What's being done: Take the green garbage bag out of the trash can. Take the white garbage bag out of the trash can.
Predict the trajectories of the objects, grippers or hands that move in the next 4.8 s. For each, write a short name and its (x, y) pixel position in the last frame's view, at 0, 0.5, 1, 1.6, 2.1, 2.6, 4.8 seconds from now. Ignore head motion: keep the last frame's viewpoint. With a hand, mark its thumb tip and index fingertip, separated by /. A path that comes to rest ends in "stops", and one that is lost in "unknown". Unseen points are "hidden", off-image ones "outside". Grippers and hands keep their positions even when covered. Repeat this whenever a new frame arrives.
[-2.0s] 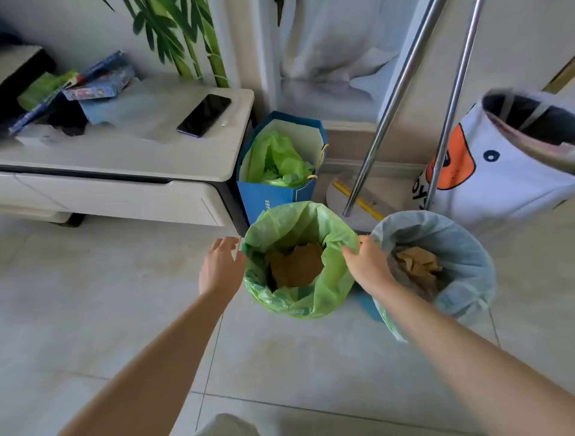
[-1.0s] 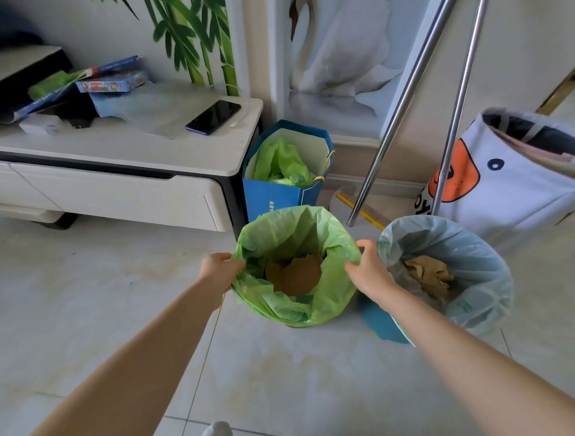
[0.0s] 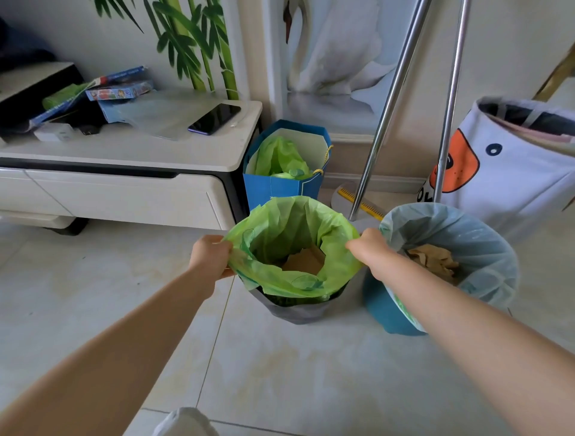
green lemon-print garbage bag: (294, 250) (294, 258) (294, 254) (299, 201) outside outside (371, 371)
white leaf-print garbage bag: (449, 259) (449, 259) (449, 259) (449, 259) (449, 259) (449, 259) (438, 268)
left hand: (227, 247)/(234, 240) (200, 252)/(213, 250) (213, 225)/(222, 221) (105, 96)/(128, 104) outside (48, 385)/(43, 395) (370, 241)/(369, 241)
right hand: (353, 246)/(355, 243) (376, 241)/(374, 228) (375, 218)/(362, 212) (474, 64)/(449, 43) outside (430, 355)/(404, 330) (504, 273)/(491, 280)

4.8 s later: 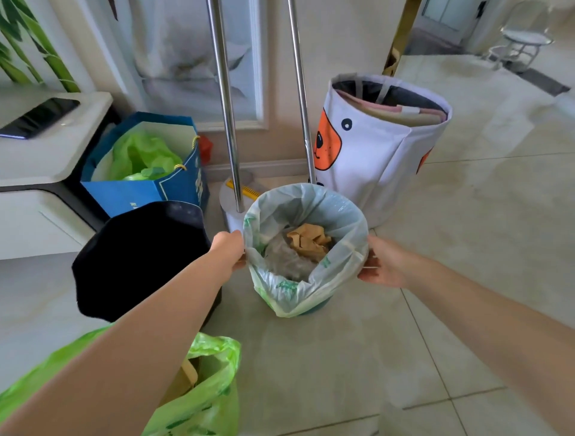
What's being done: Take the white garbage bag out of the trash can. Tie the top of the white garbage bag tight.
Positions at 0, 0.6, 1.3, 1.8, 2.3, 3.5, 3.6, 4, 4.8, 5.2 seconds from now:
white leaf-print garbage bag: (305, 247) (302, 231) (301, 243) (294, 201) (288, 154) outside outside outside outside outside
left hand: (237, 233)/(241, 233) (251, 206)/(253, 203) (224, 218)/(227, 227) (169, 127)/(175, 128) outside (105, 389)/(104, 389) (101, 397)/(100, 394) (88, 401)/(89, 409) outside outside
right hand: (357, 240)/(350, 249) (350, 197)/(349, 188) (371, 243)/(369, 234) (419, 149)/(405, 134) (555, 3)/outside (522, 420)/(514, 427) (505, 424)/(497, 431) (488, 428)/outside (314, 365)/(336, 364) (297, 350)/(292, 340)

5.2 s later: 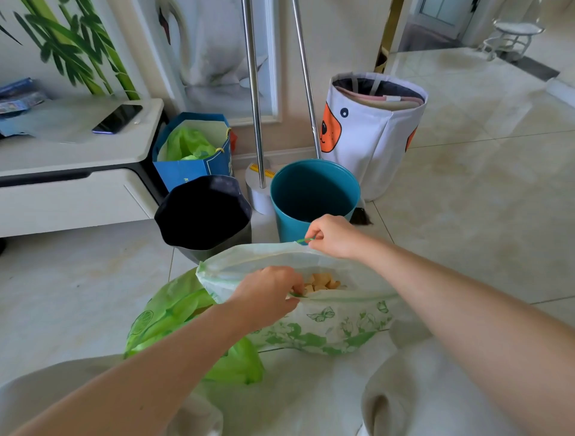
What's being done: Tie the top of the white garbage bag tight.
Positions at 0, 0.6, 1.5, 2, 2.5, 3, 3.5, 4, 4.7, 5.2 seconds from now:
white leaf-print garbage bag: (310, 301) (310, 302) (303, 321) (301, 317) (325, 336) (333, 341) (324, 347) (314, 336) (322, 347) (312, 344)
left hand: (299, 294)/(303, 293) (302, 274)/(299, 272) (296, 212)/(302, 210) (277, 242)/(290, 211) (336, 263)/(327, 261) (335, 274)/(327, 282) (325, 280)/(318, 266) (304, 256)/(310, 267) (339, 293)/(333, 293) (310, 270)/(316, 284)
right hand: (311, 242)/(307, 241) (320, 215)/(320, 221) (309, 216)/(305, 220) (321, 201)/(318, 203) (326, 172)/(324, 173) (353, 174)/(355, 167) (321, 183)/(321, 174) (382, 167)/(381, 171) (344, 183)/(343, 182) (313, 247)/(328, 273)

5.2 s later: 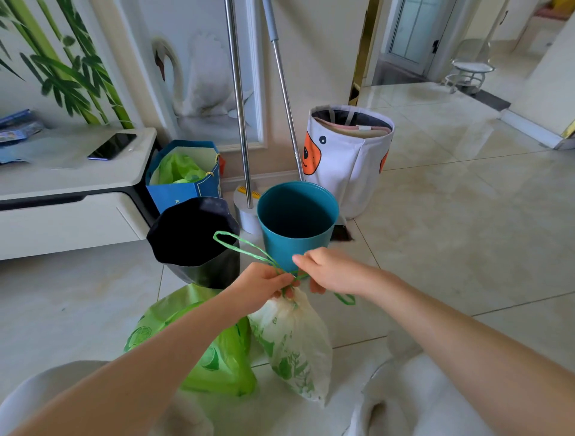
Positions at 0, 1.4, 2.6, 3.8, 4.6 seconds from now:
white leaf-print garbage bag: (295, 343) (287, 346) (289, 355) (295, 350) (295, 345)
left hand: (292, 277)/(297, 290) (282, 290)/(279, 285) (280, 295)/(280, 293) (288, 285)/(281, 286) (272, 284)/(275, 284)
right hand: (293, 256)/(308, 280) (294, 287)/(283, 288) (286, 296)/(284, 297) (284, 281)/(284, 278) (335, 219)/(324, 238)

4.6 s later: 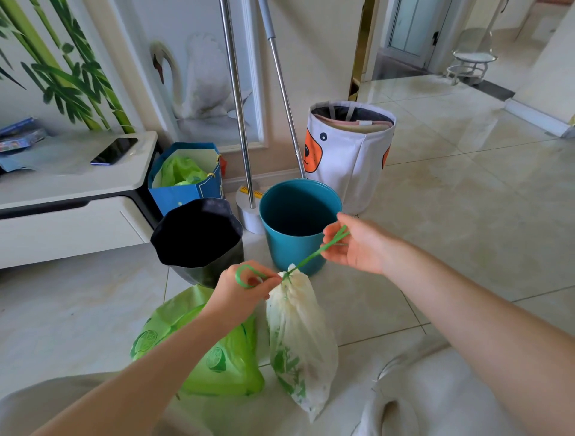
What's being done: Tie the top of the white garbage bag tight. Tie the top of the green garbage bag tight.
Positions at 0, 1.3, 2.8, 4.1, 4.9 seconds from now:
green lemon-print garbage bag: (208, 349) (208, 349) (184, 349) (159, 390) (171, 396)
left hand: (276, 282)/(279, 282) (178, 360)/(180, 355) (129, 358)/(136, 368) (92, 259)/(98, 271) (160, 274)/(169, 262)
right hand: (338, 215)/(327, 234) (293, 256)/(290, 250) (237, 311)/(238, 320) (201, 237)/(203, 243) (177, 261)/(180, 263)

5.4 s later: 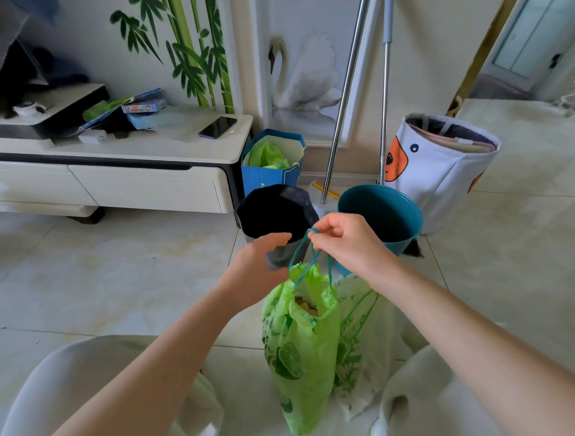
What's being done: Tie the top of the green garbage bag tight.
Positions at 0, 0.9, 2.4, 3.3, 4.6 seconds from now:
green lemon-print garbage bag: (303, 342) (316, 358) (293, 353) (297, 358) (285, 365)
left hand: (291, 270)/(290, 234) (322, 281)/(312, 292) (298, 283)/(288, 292) (317, 290)/(302, 304) (287, 291)/(294, 289)
right hand: (310, 235)/(308, 238) (338, 192)/(334, 191) (317, 197)/(307, 200) (313, 212)/(302, 215) (291, 294)/(288, 292)

